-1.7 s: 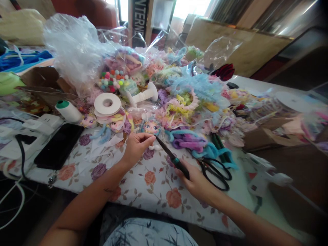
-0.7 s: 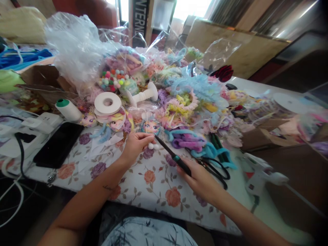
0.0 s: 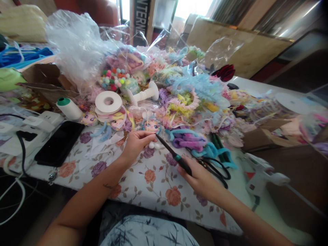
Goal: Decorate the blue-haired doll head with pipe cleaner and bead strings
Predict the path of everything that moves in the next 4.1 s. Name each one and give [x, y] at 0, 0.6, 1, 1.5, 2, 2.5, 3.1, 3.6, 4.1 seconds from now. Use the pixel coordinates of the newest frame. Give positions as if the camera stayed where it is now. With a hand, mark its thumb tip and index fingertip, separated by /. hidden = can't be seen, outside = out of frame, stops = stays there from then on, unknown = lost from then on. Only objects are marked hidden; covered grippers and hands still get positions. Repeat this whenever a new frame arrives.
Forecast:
green-handled needle-nose pliers: [176, 156] [175, 158] [175, 159] [176, 159] [176, 159] [178, 160] [175, 160] [180, 166] [168, 166]
right hand: [178, 166]/[174, 162] [174, 166]/[172, 166] [174, 169]/[178, 177] [176, 168]/[176, 171] [178, 168]/[176, 170] [178, 169]/[180, 173] [174, 170]/[175, 170] [182, 175]/[183, 180] [173, 176]/[172, 161]

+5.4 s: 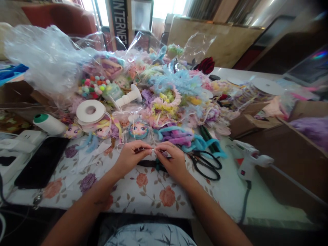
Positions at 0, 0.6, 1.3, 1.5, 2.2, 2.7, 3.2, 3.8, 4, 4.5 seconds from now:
short white bead string: [153, 150] [153, 150] [153, 150] [153, 151] [153, 150] [152, 151] [152, 144] [141, 135] [145, 136] [147, 138]
left hand: [153, 151]/[153, 149] [153, 151]/[153, 150] [152, 151]/[152, 151] [153, 152]/[153, 151] [152, 150]/[152, 150] [150, 151]/[152, 153] [147, 143]/[145, 145] [135, 134]/[133, 136] [142, 138]/[140, 141] [147, 145]/[145, 146]
right hand: [157, 150]/[155, 151] [156, 151]/[153, 151] [155, 152]/[153, 151] [155, 151]/[153, 152] [155, 151]/[153, 150] [156, 152]/[153, 153] [157, 149]/[158, 140] [156, 145]/[155, 140] [150, 140]/[149, 131] [150, 129]/[150, 132]

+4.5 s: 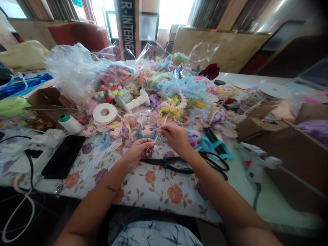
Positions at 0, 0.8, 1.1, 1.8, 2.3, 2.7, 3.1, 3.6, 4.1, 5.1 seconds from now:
black scissors: [211, 162] [211, 162] [211, 162] [211, 162] [209, 164] [238, 172] [170, 156] [170, 156] [171, 157] [220, 177]
short white bead string: [156, 137] [143, 141] [142, 141] [146, 136] [143, 141] [142, 140] [147, 135] [151, 135] [150, 136] [165, 147]
left hand: [156, 143]/[154, 145] [141, 149]/[142, 152] [140, 148]/[142, 150] [145, 137]/[143, 139] [147, 137]/[145, 139] [147, 136]/[145, 137] [148, 137]/[147, 138] [148, 138]/[148, 139] [149, 139]/[148, 135] [158, 151]/[168, 150]
right hand: [159, 129]/[158, 132] [142, 136]/[143, 138] [141, 136]/[143, 138] [181, 135]/[179, 132] [208, 166]/[215, 167] [236, 178]/[239, 169] [167, 161]/[176, 160] [165, 161]/[175, 160] [172, 160]/[177, 162] [218, 180]/[222, 180]

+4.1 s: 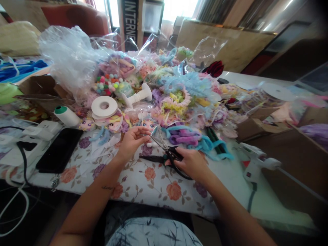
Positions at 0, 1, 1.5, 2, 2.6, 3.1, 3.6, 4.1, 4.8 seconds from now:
green-handled needle-nose pliers: [163, 159] [163, 159] [163, 159] [165, 161] [176, 148] [165, 151] [162, 153] stops
black scissors: [172, 154] [219, 176] [209, 166] stops
short white bead string: [152, 133] [166, 144] [153, 133] [124, 119] [144, 131] [150, 131] stops
left hand: [151, 136]/[150, 132] [159, 149]/[169, 148] [152, 136]/[153, 128] [127, 119]/[125, 118] [147, 131]/[147, 133] [151, 135]/[151, 133] [149, 135]/[150, 135] stops
right hand: [173, 158]/[178, 160] [217, 178]/[220, 178] [211, 167]/[212, 163] [172, 170]/[170, 154] [184, 161]/[174, 159] [167, 160]/[160, 162] [163, 161]/[168, 169] [162, 161]/[166, 168] [162, 162]/[162, 164]

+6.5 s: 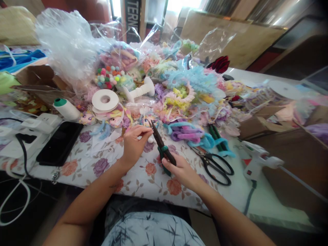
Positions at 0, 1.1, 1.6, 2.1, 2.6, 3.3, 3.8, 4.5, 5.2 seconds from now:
green-handled needle-nose pliers: [163, 150] [165, 149] [164, 150] [165, 150] [164, 152] [171, 164] stops
short white bead string: [151, 127] [152, 128] [152, 128] [153, 129] [152, 128] [155, 131] [163, 140] [159, 136] [162, 139]
left hand: [152, 131]/[153, 132] [151, 130]/[152, 131] [151, 131]/[152, 132] [152, 131]/[153, 132] [152, 131]/[153, 133] [153, 131]/[153, 132] [162, 140]/[162, 142] [158, 135]/[158, 137] [162, 139]/[161, 139]
right hand: [160, 157]/[166, 164] [162, 156]/[164, 163] [162, 157]/[164, 166] [162, 158]/[161, 160] [162, 159]/[162, 162] [174, 169]/[170, 153] [164, 140]/[163, 145] [183, 162]/[178, 160] [163, 139]/[163, 140]

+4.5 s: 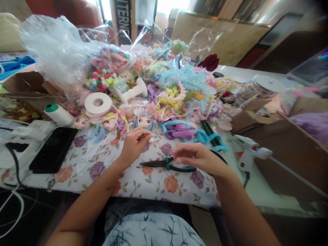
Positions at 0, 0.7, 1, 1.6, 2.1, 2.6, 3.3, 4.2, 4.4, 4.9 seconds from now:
black scissors: [215, 154] [215, 154] [215, 154] [215, 154] [215, 154] [215, 154] [215, 154] [207, 158] [210, 161] [181, 156]
short white bead string: [152, 135] [156, 138] [157, 138] [157, 139] [157, 139] [158, 140] [157, 141] [141, 143] [138, 144] [141, 143]
left hand: [151, 135]/[152, 137] [155, 138]/[155, 138] [156, 139]/[156, 139] [156, 141]/[157, 140] [156, 140]/[157, 140] [156, 140]/[156, 140] [156, 141]/[158, 141] [148, 132]/[147, 133] [147, 131]/[146, 133] [150, 131]/[148, 135]
right hand: [176, 159]/[172, 158] [157, 138]/[156, 139] [158, 140]/[157, 140] [158, 142]/[157, 141] [159, 140]/[158, 140] [160, 140]/[160, 142] [158, 141]/[156, 142] [207, 164]/[210, 161] [212, 165]/[218, 164] [178, 159]/[185, 161]

